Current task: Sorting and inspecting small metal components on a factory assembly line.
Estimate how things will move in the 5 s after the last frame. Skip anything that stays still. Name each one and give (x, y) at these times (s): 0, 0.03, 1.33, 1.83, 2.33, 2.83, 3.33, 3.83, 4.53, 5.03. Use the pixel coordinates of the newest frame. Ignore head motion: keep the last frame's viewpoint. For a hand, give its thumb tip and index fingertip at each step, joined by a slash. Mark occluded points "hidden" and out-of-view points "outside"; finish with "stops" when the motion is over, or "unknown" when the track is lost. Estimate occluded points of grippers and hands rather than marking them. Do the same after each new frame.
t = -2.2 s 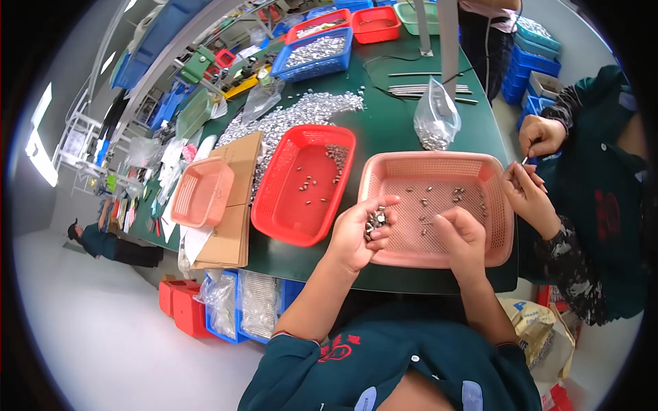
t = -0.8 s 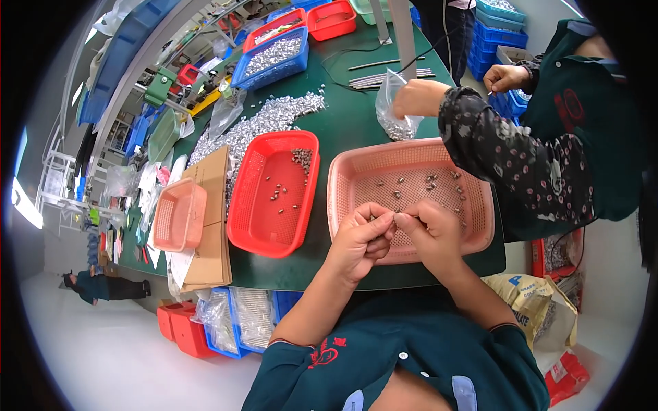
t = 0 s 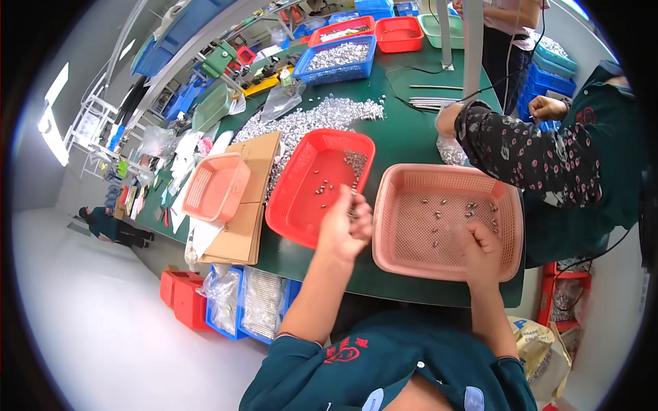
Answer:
handful of small metal parts: (352, 213) (344, 209) (418, 253) (418, 250) (337, 209) (405, 240) (413, 250) (417, 248) (416, 244) (406, 248)
left hand: (342, 186)/(358, 199) (336, 185)/(354, 196) (432, 229)/(427, 237) (434, 236)/(436, 233) (335, 186)/(343, 184) (410, 222)/(427, 224) (422, 225)/(426, 237) (431, 222)/(429, 242) (431, 223)/(432, 237) (421, 225)/(423, 238)
right hand: (458, 229)/(458, 235) (457, 230)/(457, 235) (446, 239)/(449, 241) (447, 234)/(449, 240) (453, 233)/(451, 242) (449, 232)/(449, 238) (448, 235)/(450, 240) (447, 238)/(458, 243) (447, 226)/(449, 229) (457, 222)/(459, 231)

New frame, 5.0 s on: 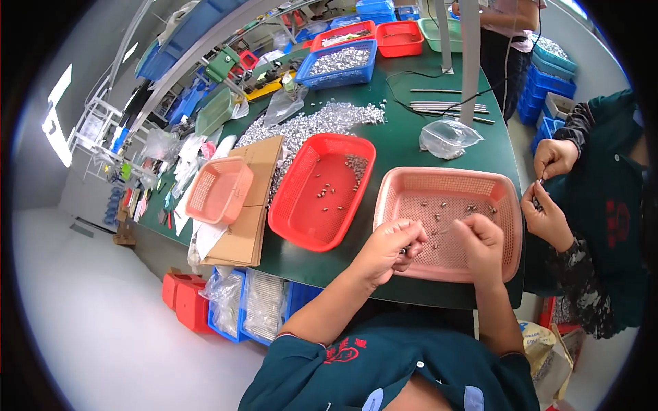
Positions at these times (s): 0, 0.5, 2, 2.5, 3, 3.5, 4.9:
handful of small metal parts: (405, 250) (382, 233) (417, 249) (421, 252) (418, 253) (396, 243) (415, 254)
thin metal pin: (445, 230) (446, 227) (433, 236) (439, 237) (441, 232) hidden (433, 237)
left hand: (420, 226)/(421, 240) (384, 202)/(392, 219) (420, 223)/(427, 232) (429, 224)/(431, 235) (429, 225)/(434, 243) (402, 215)/(407, 226) (423, 222)/(426, 240)
right hand: (455, 224)/(458, 232) (457, 225)/(457, 233) (443, 238)/(448, 242) (444, 240)/(451, 244) (450, 232)/(456, 236) (467, 228)/(470, 240) (441, 240)/(447, 245)

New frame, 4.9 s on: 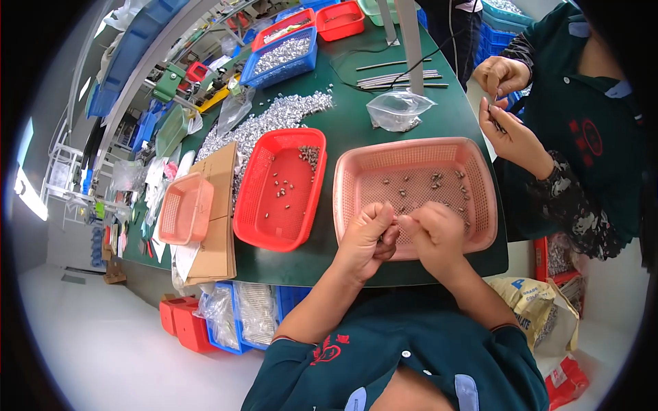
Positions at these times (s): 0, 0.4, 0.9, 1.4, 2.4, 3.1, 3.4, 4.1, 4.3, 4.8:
handful of small metal parts: (380, 238) (379, 240) (376, 248) (381, 230) (384, 238) (307, 213) (352, 223) (378, 236) (383, 238) (374, 232)
thin metal pin: (396, 218) (402, 214) (419, 210) (398, 214) (406, 219) (411, 209) (401, 216) (397, 216) (400, 214) (411, 208)
left hand: (382, 205)/(390, 222) (390, 212)/(396, 223) (394, 234)/(398, 243) (386, 205)/(402, 212) (395, 218)/(402, 226) (298, 190)/(318, 189) (350, 198)/(363, 202) (386, 210)/(394, 214) (395, 212)/(398, 214) (384, 205)/(390, 208)
right hand: (405, 220)/(412, 223) (411, 216)/(419, 220) (422, 210)/(425, 220) (407, 217)/(416, 221) (413, 216)/(422, 222) (420, 207)/(423, 219) (408, 215)/(415, 224) (408, 215)/(416, 221) (404, 218)/(414, 223) (420, 204)/(426, 216)

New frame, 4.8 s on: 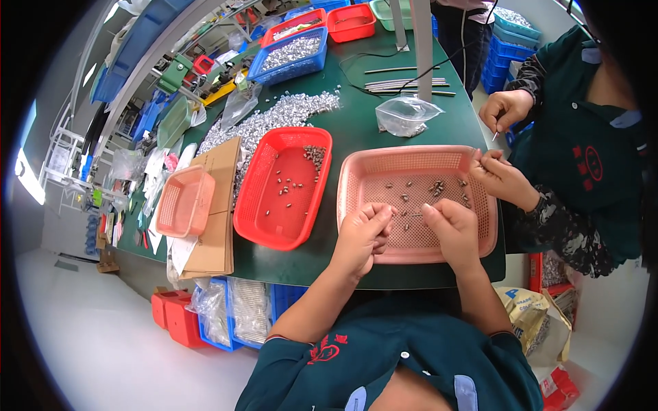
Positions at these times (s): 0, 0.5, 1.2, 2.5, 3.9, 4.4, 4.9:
left hand: (388, 208)/(394, 212) (378, 213)/(389, 211) (385, 217)/(395, 212) (395, 221)/(396, 222) (385, 207)/(399, 215) (380, 205)/(390, 214) (386, 209)/(393, 212)
right hand: (424, 209)/(429, 221) (414, 216)/(421, 226) (416, 214)/(422, 223) (413, 219)/(419, 226) (421, 211)/(421, 217) (415, 212)/(418, 216) (412, 217)/(415, 219)

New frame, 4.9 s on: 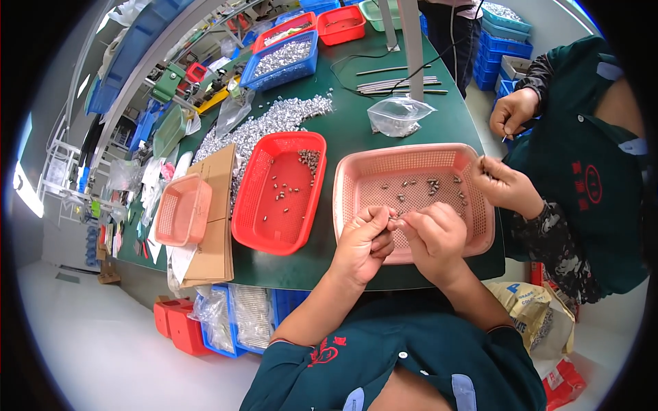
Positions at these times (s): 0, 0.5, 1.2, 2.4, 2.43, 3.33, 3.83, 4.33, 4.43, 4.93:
handful of small metal parts: (374, 238) (381, 237) (303, 212) (376, 241) (376, 240) (389, 241) (373, 241) (373, 244) (373, 245) (378, 249)
thin metal pin: (398, 219) (403, 215) (416, 213) (395, 224) (394, 224) (409, 226) stops
left hand: (382, 211)/(389, 214) (388, 208)/(393, 229) (285, 189)/(312, 193) (380, 212)/(387, 219) (380, 212)/(386, 220) (399, 243)/(403, 242) (387, 219)/(394, 215) (388, 219)/(395, 215) (388, 219)/(394, 215) (394, 221)/(397, 227)
right hand: (408, 218)/(411, 219) (412, 213)/(418, 215) (424, 209)/(424, 216) (403, 223)/(409, 223) (402, 224)/(409, 225) (419, 211)/(423, 217) (414, 215)/(417, 220) stops

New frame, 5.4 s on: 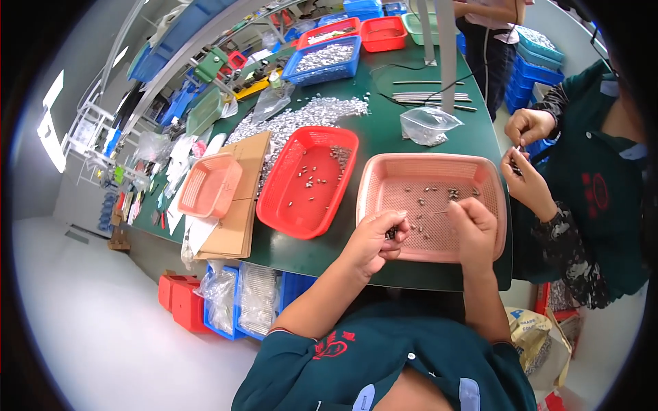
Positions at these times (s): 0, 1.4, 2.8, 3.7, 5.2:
handful of small metal parts: (391, 233) (394, 235) (395, 236) (398, 245) (344, 218)
thin metal pin: (440, 213) (419, 219) (420, 221) (422, 226) hidden
left hand: (400, 211)/(403, 226) (406, 211)/(410, 217) (411, 217)/(412, 224) (413, 218)/(413, 236) (336, 183)/(346, 208)
right hand: (447, 209)/(448, 218) (427, 216)/(432, 220) (427, 218)/(432, 222) (432, 209)/(433, 222) (426, 227)/(424, 236)

